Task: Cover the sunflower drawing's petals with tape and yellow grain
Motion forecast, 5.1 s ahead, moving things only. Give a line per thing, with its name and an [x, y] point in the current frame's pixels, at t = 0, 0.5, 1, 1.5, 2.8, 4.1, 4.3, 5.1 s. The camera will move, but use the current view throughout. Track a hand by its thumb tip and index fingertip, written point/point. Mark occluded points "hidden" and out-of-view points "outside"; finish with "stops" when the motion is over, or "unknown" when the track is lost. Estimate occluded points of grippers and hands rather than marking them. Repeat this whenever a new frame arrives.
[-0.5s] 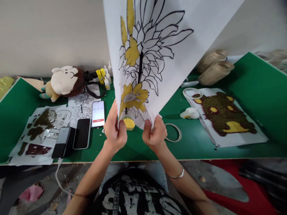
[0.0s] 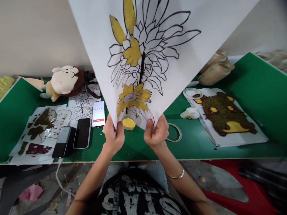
sunflower drawing sheet: [140, 76] [137, 74] [126, 72] [113, 84] [130, 119] [130, 124] stops
clear bottle of yellow grain: [129, 122] [129, 122] [129, 122] [129, 122] [172, 100] stops
left hand: [119, 121]/[117, 107] [112, 115]/[111, 103] [110, 113]/[105, 100] [103, 116]/[100, 107] [115, 139]/[114, 130] [128, 147]/[130, 133] [126, 144]/[128, 131] [120, 147]/[125, 136]
right hand: [148, 122]/[160, 115] [149, 119]/[161, 107] [153, 107]/[159, 91] [149, 106]/[145, 97] [175, 102]/[177, 102] [164, 134]/[165, 137] [166, 135]/[166, 138] [171, 137]/[170, 137]

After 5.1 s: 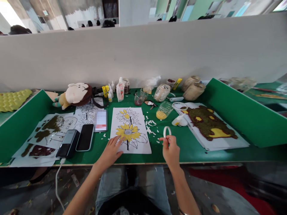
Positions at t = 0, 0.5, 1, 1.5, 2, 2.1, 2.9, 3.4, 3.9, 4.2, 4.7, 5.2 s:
sunflower drawing sheet: [129, 128] [129, 128] [130, 125] [130, 125] [130, 122] [130, 122] [130, 126] [128, 130] stops
white tape roll: [167, 134] [169, 132] [167, 134] [167, 134] [167, 134] [167, 134] [167, 134] [167, 134] [159, 132] [150, 138] [154, 138] [153, 139]
left hand: [120, 149]/[125, 138] [119, 155]/[124, 152] [113, 151]/[113, 141] [115, 143]/[110, 131] [146, 155]/[145, 145] [148, 155]/[146, 144] [112, 136]/[115, 132] [104, 143]/[110, 138] [126, 145]/[135, 136] [144, 155]/[150, 143] [141, 148]/[145, 148] [145, 149]/[146, 152]
right hand: [164, 138]/[165, 139] [163, 136]/[162, 137] [136, 147]/[135, 140] [130, 148]/[132, 141] [139, 129]/[140, 132] [140, 130]/[140, 133] [135, 144]/[133, 146] [158, 140]/[157, 137] [160, 142]/[158, 142] [151, 151]/[147, 151] [154, 150]/[147, 144] [152, 151]/[145, 149]

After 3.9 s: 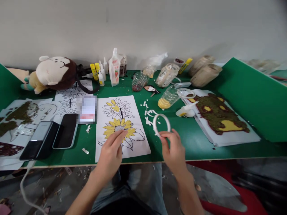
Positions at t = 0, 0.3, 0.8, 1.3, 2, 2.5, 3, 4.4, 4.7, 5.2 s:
white tape roll: [161, 125] [150, 134] [156, 134] [154, 136] [153, 144] [173, 130] [169, 131] stops
small piece of white tape: hidden hidden hidden hidden hidden [110, 137] [131, 148] [133, 152] [132, 152] [131, 148]
left hand: [117, 144]/[129, 132] [141, 157]/[149, 142] [137, 147]/[142, 148] [141, 148]/[143, 151] [144, 158]/[143, 173] [99, 139]/[113, 129] [137, 177]/[140, 146] [125, 157]/[133, 148] [124, 156]/[133, 142] [126, 149]/[129, 141]
right hand: [162, 138]/[159, 139] [149, 150]/[145, 151] [154, 148]/[145, 142] [151, 151]/[142, 148] [156, 159]/[147, 159] [171, 134]/[176, 122] [138, 153]/[133, 150] [137, 156]/[130, 159] [137, 153]/[131, 155] [137, 149]/[133, 151]

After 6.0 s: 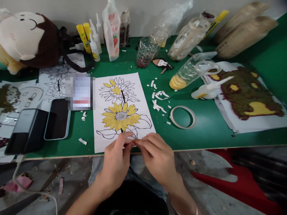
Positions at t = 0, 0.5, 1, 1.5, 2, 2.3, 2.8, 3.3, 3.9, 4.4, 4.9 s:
small piece of white tape: [132, 139] [122, 140] [133, 127] [136, 138] [133, 137] [132, 138] [135, 142] [125, 128] [131, 124] [135, 131] [138, 128]
left hand: [129, 142]/[133, 136] [119, 138]/[113, 131] [113, 141]/[121, 120] [123, 143]/[118, 124] [126, 142]/[132, 135] [128, 141]/[131, 132] [131, 141]/[127, 139] [111, 130]/[111, 121] [115, 140]/[118, 117] [138, 160]/[127, 125] [118, 136]/[115, 118]
right hand: [139, 143]/[132, 143] [157, 149]/[153, 145] [138, 134]/[149, 113] [138, 136]/[147, 117] [140, 140]/[138, 123] [140, 140]/[140, 128] [138, 145]/[141, 148] [146, 140]/[162, 129] [134, 133]/[143, 118] [135, 129]/[148, 113] [137, 125]/[145, 108]

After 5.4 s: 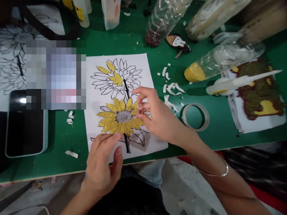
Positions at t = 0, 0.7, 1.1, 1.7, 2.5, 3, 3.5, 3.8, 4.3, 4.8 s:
small piece of white tape: [137, 115] [133, 116] [133, 116] [132, 116] [133, 114] [139, 116] [140, 142] [141, 141] [140, 146] hidden
left hand: [116, 148]/[121, 134] [117, 145]/[121, 132] [116, 145]/[119, 130] [116, 145]/[119, 130] [116, 145]/[119, 131] [118, 143]/[124, 134] [134, 145]/[139, 140] [136, 146]/[137, 136] [134, 147]/[138, 148] [140, 158]/[143, 157]
right hand: [140, 117]/[129, 95] [139, 115]/[132, 92] [139, 115]/[131, 93] [138, 118]/[125, 97] [144, 112]/[135, 93] [150, 124]/[155, 97] [157, 156]/[156, 125] [155, 160]/[159, 135] [162, 156]/[158, 119] [167, 145]/[175, 111]

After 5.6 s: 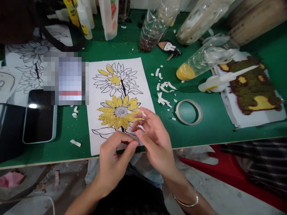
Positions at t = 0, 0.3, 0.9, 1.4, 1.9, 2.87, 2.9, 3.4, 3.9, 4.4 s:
left hand: [134, 141]/[135, 146] [112, 135]/[112, 137] [92, 126]/[94, 125] [89, 117]/[96, 112] [91, 115]/[97, 110] [85, 122]/[94, 114] [85, 122]/[94, 114] [96, 120]/[108, 112] [120, 117]/[126, 115] [131, 126]/[133, 126]
right hand: [138, 130]/[140, 111] [136, 114]/[132, 109] [110, 106]/[106, 82] [106, 104]/[100, 90] [104, 103]/[100, 93] [148, 91]/[148, 95] [148, 90]/[147, 94] [144, 99]/[138, 92] [144, 102]/[144, 95] [144, 102]/[142, 94]

